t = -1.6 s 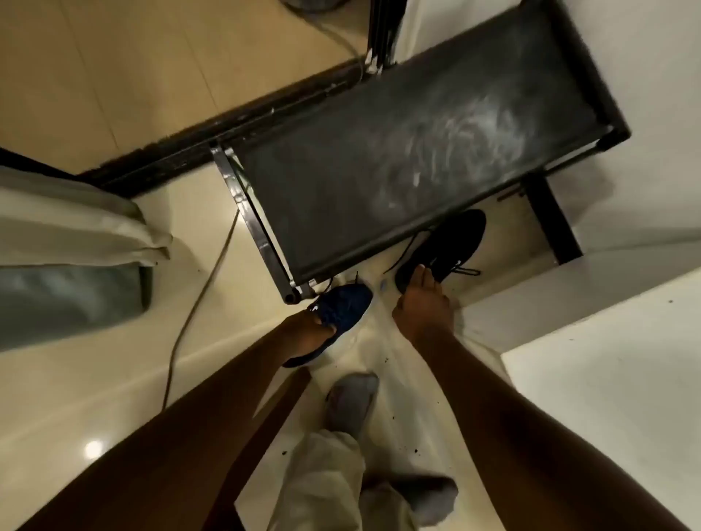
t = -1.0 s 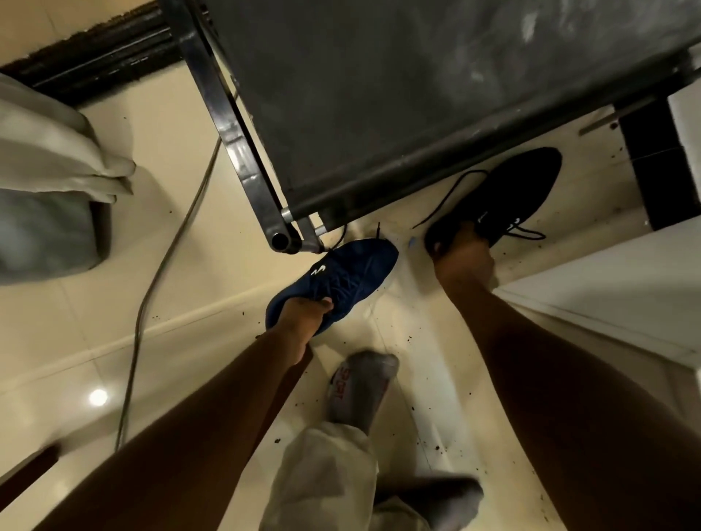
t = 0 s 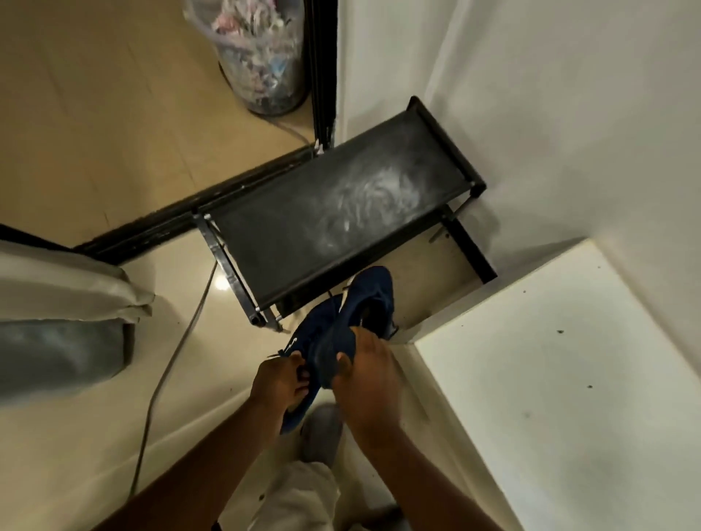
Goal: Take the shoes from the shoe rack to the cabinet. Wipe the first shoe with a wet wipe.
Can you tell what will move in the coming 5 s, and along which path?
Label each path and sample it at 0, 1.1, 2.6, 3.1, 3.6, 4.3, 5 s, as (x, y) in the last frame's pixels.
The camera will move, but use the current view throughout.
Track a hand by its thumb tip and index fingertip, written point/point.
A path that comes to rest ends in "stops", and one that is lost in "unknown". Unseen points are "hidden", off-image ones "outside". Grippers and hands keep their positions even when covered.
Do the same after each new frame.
navy blue sneaker: (308, 350) (667, 404) (600, 427) stops
navy blue sneaker: (357, 317) outside outside stops
left hand: (298, 360)/(307, 368) (700, 426)/(700, 447) outside outside outside outside outside
right hand: (342, 357)/(347, 330) outside outside outside outside outside outside

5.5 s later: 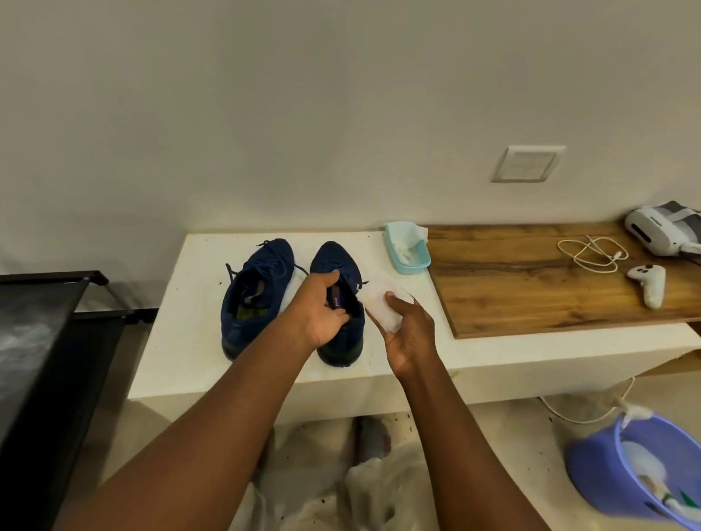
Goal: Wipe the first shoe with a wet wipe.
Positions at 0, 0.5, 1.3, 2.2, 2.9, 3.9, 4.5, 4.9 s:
navy blue sneaker: (337, 303) (335, 304) (340, 274) (327, 344) stops
white wet wipe: (384, 305) (393, 303) (428, 291) (388, 286) (378, 309) (338, 325) (377, 273) (340, 302)
left hand: (345, 276)/(342, 288) (359, 274)/(358, 279) (348, 282)/(351, 271) (334, 316)/(338, 319) (331, 320)/(332, 323) (331, 337)/(313, 301) stops
right hand: (382, 299)/(388, 289) (391, 300)/(396, 292) (431, 285)/(434, 279) (382, 287)/(381, 268) (383, 303)/(372, 290) (341, 329)/(329, 323) (372, 274)/(366, 261) (335, 322)/(333, 294)

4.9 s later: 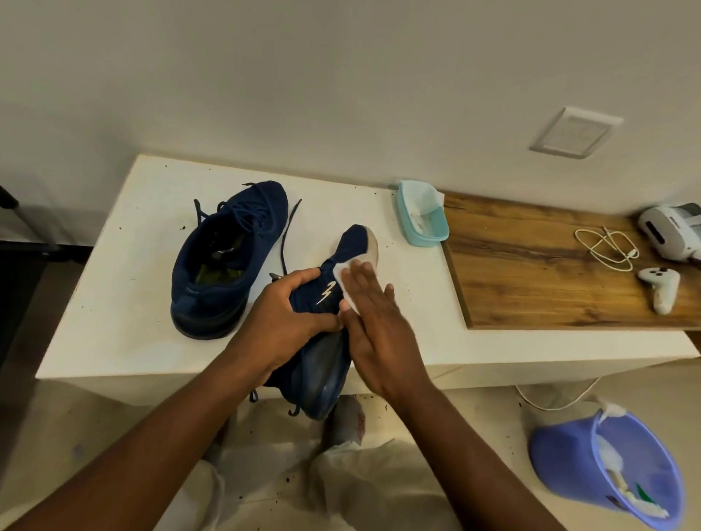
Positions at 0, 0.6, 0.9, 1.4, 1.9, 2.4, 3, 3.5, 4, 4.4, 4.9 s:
white wet wipe: (352, 276) (417, 292) (407, 247) (367, 270) (410, 265) (370, 272) (369, 271) (362, 288) (356, 292) (368, 280) (356, 300)
left hand: (342, 320)/(321, 268) (335, 302)/(321, 263) (348, 303)/(326, 262) (357, 313)/(337, 265) (350, 316)/(334, 273) (340, 310)/(336, 262) (353, 309)/(355, 268) (352, 310)/(352, 269) (353, 317)/(346, 260) (356, 320)/(344, 256) (355, 330)/(337, 254)
right hand: (348, 303)/(346, 265) (436, 290)/(419, 275) (410, 250)/(402, 232) (368, 285)/(370, 252) (420, 241)/(416, 240) (374, 276)/(371, 260) (369, 270)/(367, 263) (366, 286)/(359, 277) (368, 289)/(359, 281) (377, 277)/(369, 270) (362, 310)/(355, 303)

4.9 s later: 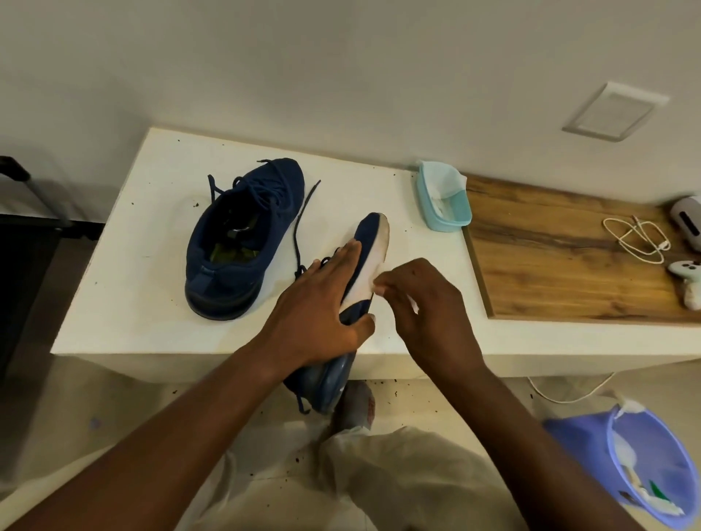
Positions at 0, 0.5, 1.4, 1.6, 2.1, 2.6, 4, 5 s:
white wet wipe: (377, 285) (394, 270) (380, 217) (382, 247) (385, 261) (376, 232) (378, 223) (376, 216)
left hand: (375, 315)/(357, 235) (398, 287)/(385, 218) (388, 271)/(361, 212) (386, 272)/(360, 210) (386, 276)/(362, 213) (384, 269)/(363, 210) (385, 277)/(373, 231) (371, 284)/(359, 237)
right hand: (382, 295)/(376, 287) (400, 262)/(391, 255) (387, 210)/(378, 211) (379, 241)/(371, 239) (380, 252)/(370, 247) (384, 227)/(380, 229) (389, 218)/(382, 219) (385, 210)/(382, 214)

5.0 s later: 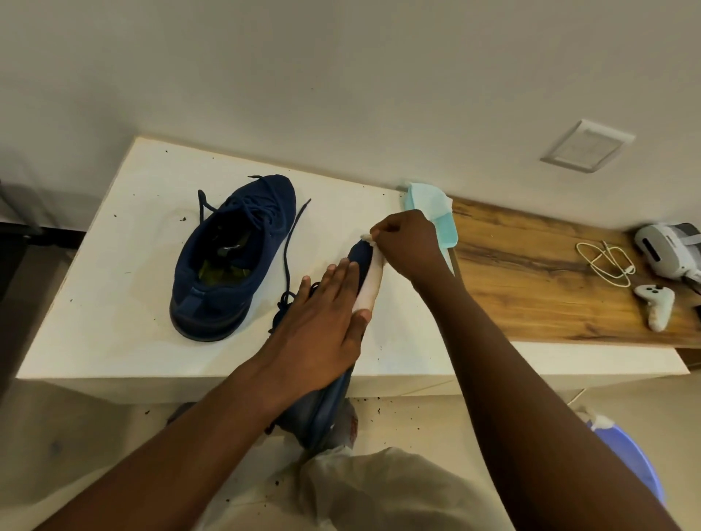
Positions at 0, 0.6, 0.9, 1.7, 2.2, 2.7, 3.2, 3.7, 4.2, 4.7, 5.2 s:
white wet wipe: (368, 238) (368, 240) (373, 255) (371, 238) (375, 245) (367, 252) (374, 264) (371, 252) (362, 235) (371, 247) (359, 281)
right hand: (378, 232)/(374, 236) (378, 234)/(374, 237) (381, 251)/(377, 252) (380, 233)/(375, 237) (384, 238)/(379, 239) (374, 247)/(372, 248) (380, 263)/(378, 265) (378, 248)/(377, 254) (361, 237)/(375, 234) (375, 241)/(373, 242) (368, 277)/(361, 276)

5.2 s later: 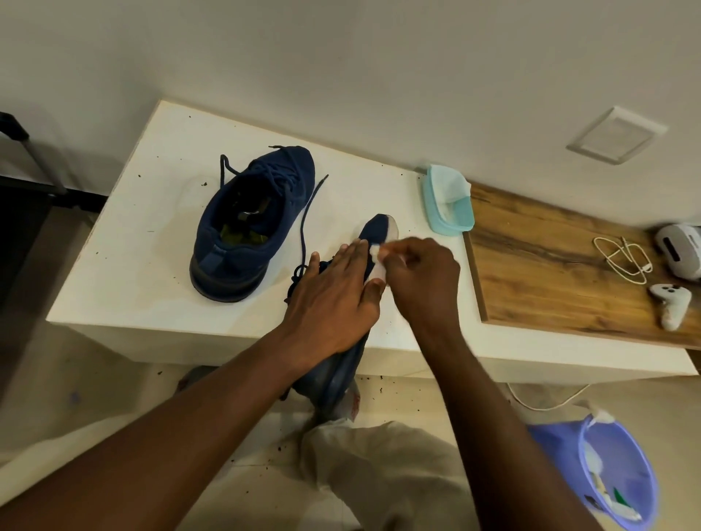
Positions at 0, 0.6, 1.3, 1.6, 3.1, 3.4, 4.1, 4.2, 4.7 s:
white wet wipe: (376, 253) (382, 260) (383, 244) (379, 212) (386, 280) (391, 230) (375, 296) (387, 271) (371, 278)
left hand: (375, 276)/(363, 234) (377, 279)/(362, 235) (380, 281)/(365, 238) (376, 275)/(359, 236) (380, 280)/(368, 236) (374, 281)/(364, 235) (382, 304)/(365, 240) (382, 308)/(363, 242) (371, 361)/(353, 251)
right hand: (385, 249)/(378, 248) (389, 261)/(384, 258) (390, 244)/(384, 243) (388, 209)/(392, 215) (397, 282)/(388, 277) (404, 233)/(396, 230) (386, 300)/(378, 287) (397, 275)/(393, 264) (383, 291)/(377, 272)

